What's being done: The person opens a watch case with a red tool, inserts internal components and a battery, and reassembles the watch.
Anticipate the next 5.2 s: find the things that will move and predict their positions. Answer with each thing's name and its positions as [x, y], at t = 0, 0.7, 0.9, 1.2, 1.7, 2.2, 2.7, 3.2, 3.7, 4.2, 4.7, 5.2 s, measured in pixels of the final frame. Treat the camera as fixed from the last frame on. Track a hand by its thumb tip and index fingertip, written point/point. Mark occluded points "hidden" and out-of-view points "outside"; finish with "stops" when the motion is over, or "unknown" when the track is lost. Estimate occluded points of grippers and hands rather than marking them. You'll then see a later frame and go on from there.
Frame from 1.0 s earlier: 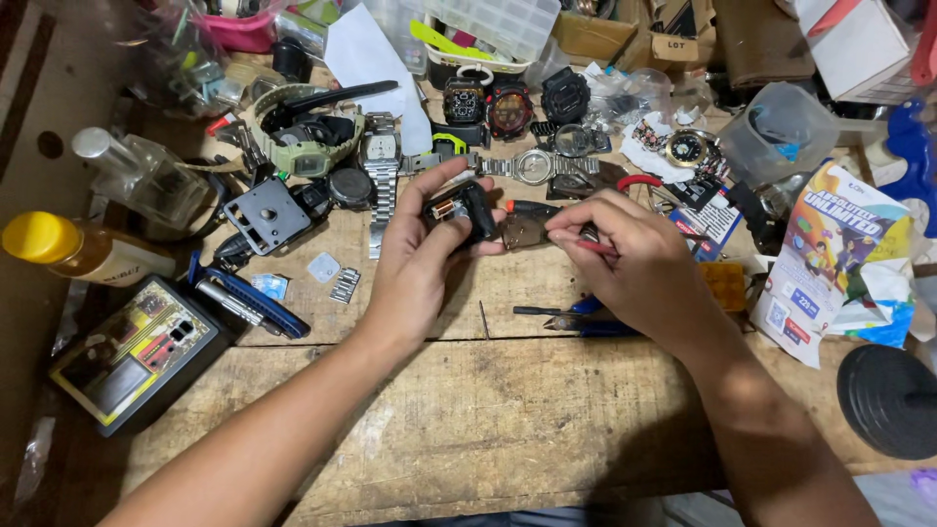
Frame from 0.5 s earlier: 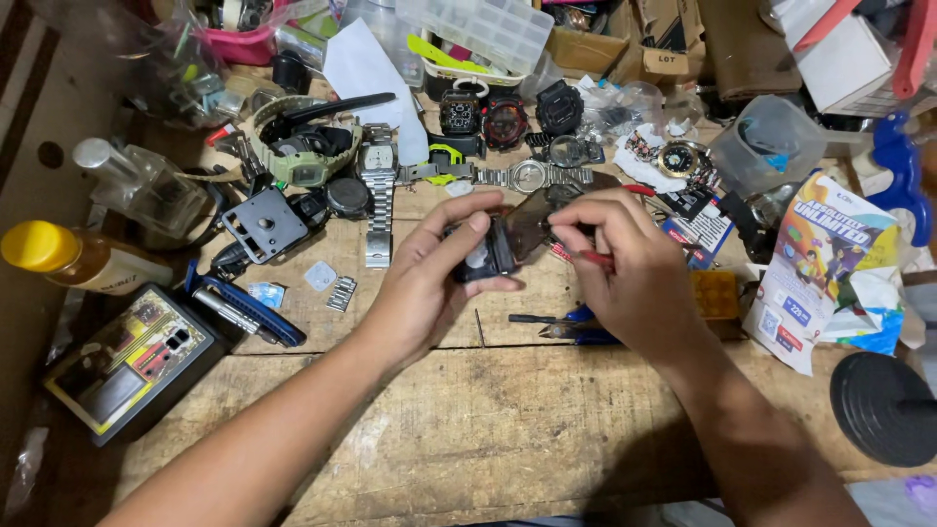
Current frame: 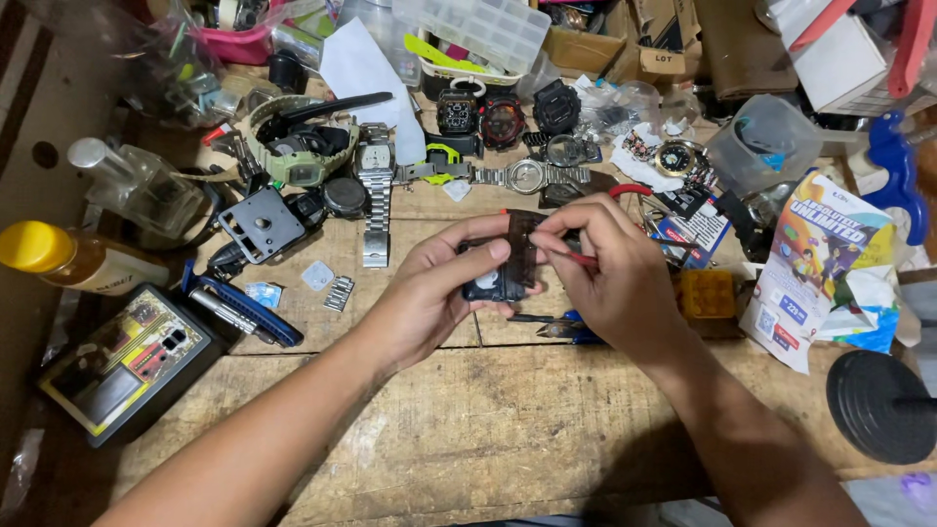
black clock movement case: [492, 272] [493, 273] [491, 272] [490, 271] [487, 270] [481, 256] [491, 243] [490, 245] [495, 255] [507, 291] [501, 282] [500, 272]
smoky translucent plastic cover: [523, 244] [528, 257] [527, 257] [525, 256] [525, 257] [528, 241] [529, 226] [528, 232] [531, 240] [521, 264] [521, 237] [503, 272]
small red-handled tool: [578, 259] [592, 265] [590, 267] [586, 264] [600, 253] [606, 233] [578, 259] [562, 268] [563, 258] [581, 289] [583, 271] [560, 303]
left hand: [502, 253]/[519, 222] [514, 265]/[527, 234] [515, 265]/[526, 233] [513, 264]/[525, 230] [515, 260]/[530, 229] [496, 240]/[509, 211] [471, 251]/[490, 196] [464, 249]/[490, 197] [454, 233]/[506, 204] [496, 247]/[540, 249] [496, 237]/[528, 230] [475, 223]/[510, 216]
right hand: [550, 239]/[547, 234] [547, 228]/[552, 251] [549, 240]/[551, 235] [547, 241]/[548, 239] [554, 241]/[549, 219] [552, 240]/[549, 221] [541, 243]/[550, 228] [520, 254]/[514, 226] [538, 263]/[526, 218] [548, 271]/[514, 224] [530, 272]/[527, 208] [507, 305]/[496, 232]

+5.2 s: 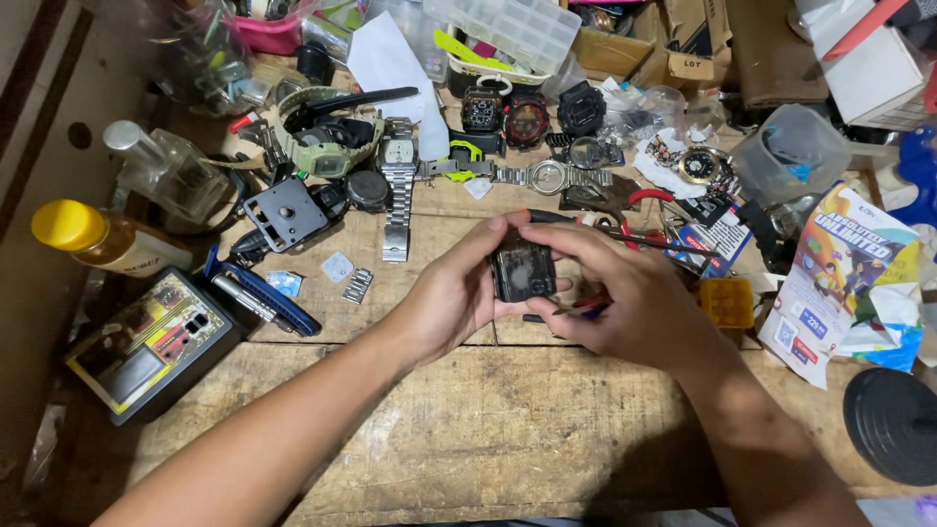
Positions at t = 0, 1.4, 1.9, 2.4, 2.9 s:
left hand: [500, 222]/[534, 217] [509, 252]/[531, 215] [507, 252]/[533, 213] [498, 244]/[528, 214] [499, 250]/[526, 214]
right hand: [529, 306]/[522, 231] [528, 309]/[520, 244] [529, 307]/[523, 243] [526, 307]/[521, 242] [523, 312]/[515, 250]

